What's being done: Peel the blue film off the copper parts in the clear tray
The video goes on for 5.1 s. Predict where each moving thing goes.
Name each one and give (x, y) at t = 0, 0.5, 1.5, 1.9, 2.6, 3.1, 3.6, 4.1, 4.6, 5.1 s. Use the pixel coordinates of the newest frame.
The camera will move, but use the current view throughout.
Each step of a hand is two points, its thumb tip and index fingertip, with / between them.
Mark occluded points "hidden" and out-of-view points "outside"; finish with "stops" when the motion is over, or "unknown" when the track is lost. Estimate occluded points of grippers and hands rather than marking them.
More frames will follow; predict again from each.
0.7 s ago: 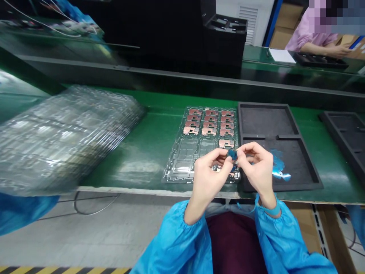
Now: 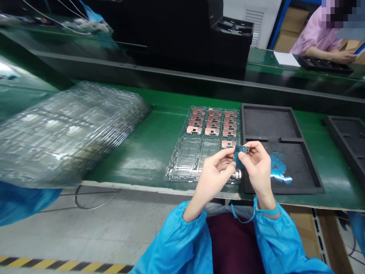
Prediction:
copper-covered circuit board: (240, 155) (237, 157) (239, 154) (238, 161) (230, 158) (226, 160) (215, 156) (223, 160) (231, 166) (230, 166)
blue protective film: (240, 155) (237, 157) (239, 154) (237, 163) (233, 167) (238, 181) (273, 171) hidden hidden hidden
left hand: (238, 163)/(239, 152) (238, 157)/(238, 153) (238, 160)/(238, 148) (238, 164)/(237, 155) (229, 161)/(228, 152) (222, 162)/(224, 155) (213, 157)/(213, 142) (219, 164)/(221, 148) (231, 171)/(233, 161) (231, 172)/(232, 163)
right hand: (238, 153)/(243, 149) (238, 151)/(239, 148) (243, 150)/(241, 143) (244, 154)/(240, 153) (244, 175)/(238, 175) (253, 185)/(249, 196) (276, 175)/(281, 174) (276, 169)/(278, 157) (243, 183)/(233, 181) (240, 185)/(231, 182)

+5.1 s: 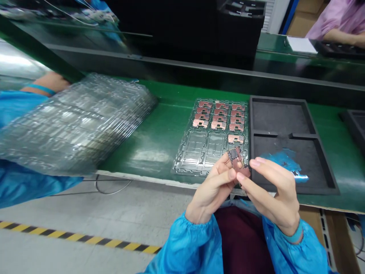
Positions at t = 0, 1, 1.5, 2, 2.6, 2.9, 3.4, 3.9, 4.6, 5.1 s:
copper-covered circuit board: (238, 163) (236, 165) (238, 166) (240, 166) (242, 167) (243, 166) (244, 167) (245, 168) (235, 163) (233, 160)
left hand: (240, 170)/(240, 159) (235, 168)/(236, 157) (239, 172)/(240, 156) (241, 174)/(244, 162) (239, 168)/(243, 157) (243, 169)/(244, 162) (244, 170)/(246, 163) (246, 172)/(247, 161) (240, 156)/(237, 159) (236, 152)/(231, 157)
right hand: (249, 184)/(240, 181) (255, 185)/(249, 170) (246, 195)/(237, 175) (247, 186)/(239, 167) (258, 177)/(252, 155) (252, 180)/(243, 165) (252, 181)/(244, 167) (254, 181)/(245, 169) (267, 165)/(266, 151) (256, 166)/(250, 159)

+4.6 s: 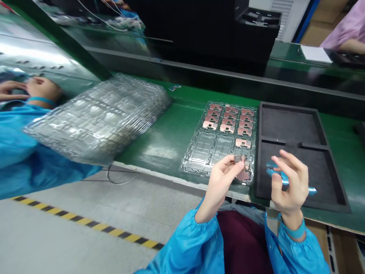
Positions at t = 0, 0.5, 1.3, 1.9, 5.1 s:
copper-covered circuit board: (242, 167) (242, 164) (244, 165) (247, 168) (203, 125)
left hand: (248, 161)/(244, 163) (244, 157)/(238, 161) (244, 157)/(238, 161) (243, 158)/(241, 164) (206, 137)/(206, 139)
right hand: (274, 173)/(274, 159) (263, 172)/(257, 165) (252, 170)/(249, 178) (250, 172)/(252, 180) unknown

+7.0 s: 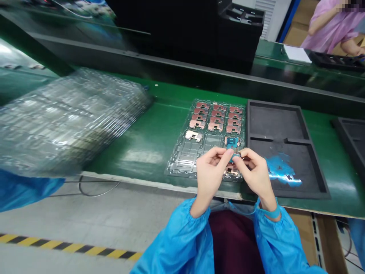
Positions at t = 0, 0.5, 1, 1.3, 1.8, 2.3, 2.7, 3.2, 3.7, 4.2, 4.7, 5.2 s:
copper-covered circuit board: (233, 148) (235, 156) (233, 161) (232, 164) (239, 158) (239, 165) (240, 168) (242, 170) (241, 168) (236, 166) (231, 164) (229, 161)
blue protective film: (232, 147) (235, 156) (233, 161) (232, 166) (239, 158) (239, 165) (240, 168) (242, 173) (243, 174) (240, 178) (239, 182) (239, 183)
left hand: (234, 151)/(231, 156) (238, 154)/(233, 157) (236, 155)/(233, 157) (235, 154)/(234, 153) (239, 160)/(236, 157) (236, 167)/(237, 165) (237, 170)/(239, 167) (239, 171)/(242, 159) (238, 171)/(237, 160) (233, 167)/(234, 160) (229, 163)/(232, 159) (224, 158)/(228, 152)
right hand: (232, 158)/(237, 163) (242, 157)/(241, 169) (239, 164)/(236, 173) (239, 166)/(237, 177) (245, 162)/(243, 175) (248, 157)/(242, 155) (247, 159)/(241, 157) (249, 164)/(244, 163) (246, 176)/(239, 178) (246, 186)/(243, 190) (246, 194)/(247, 205) (249, 195)/(251, 209)

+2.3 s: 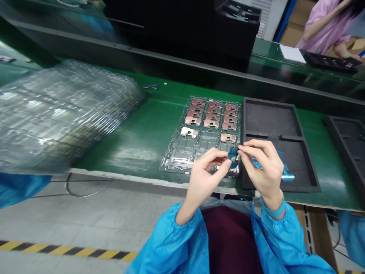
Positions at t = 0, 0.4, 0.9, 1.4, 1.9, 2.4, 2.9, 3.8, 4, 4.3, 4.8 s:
copper-covered circuit board: (233, 158) (234, 161) (235, 163) (233, 162) (231, 160) (228, 158) (225, 155) (223, 149) (228, 154) (230, 154) (231, 155)
blue protective film: (233, 158) (234, 161) (235, 165) (235, 168) (234, 172) (235, 176) (235, 177) (273, 160) hidden hidden hidden
left hand: (231, 161)/(232, 160) (232, 165)/(234, 162) (234, 165)/(237, 154) (233, 165)/(233, 155) (228, 160)/(229, 154) (224, 156)/(227, 153) (220, 152)/(224, 147) (221, 148)/(218, 144) (226, 154)/(222, 147) (229, 156)/(225, 148) (229, 156)/(225, 148)
right hand: (243, 152)/(237, 149) (242, 153)/(236, 151) (244, 159)/(239, 157) (241, 169)/(233, 171) (240, 179)/(237, 183) (241, 187)/(241, 197) (244, 188)/(246, 201) (275, 157)/(272, 152) (243, 163)/(236, 166) (242, 160)/(239, 168) (243, 161)/(239, 169)

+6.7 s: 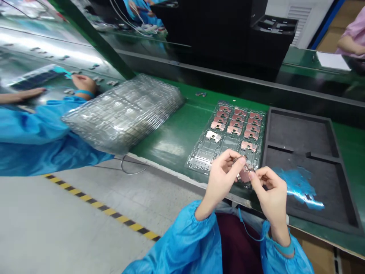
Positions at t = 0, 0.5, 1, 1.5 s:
copper-covered circuit board: (244, 170) (219, 136) (232, 141) (231, 142)
left hand: (249, 159)/(244, 165) (221, 139)/(224, 135) (231, 141)/(233, 140) (230, 142)/(231, 142)
right hand: (249, 173)/(253, 184) (269, 174)/(266, 171) (282, 175)/(278, 174) (282, 178)/(277, 178)

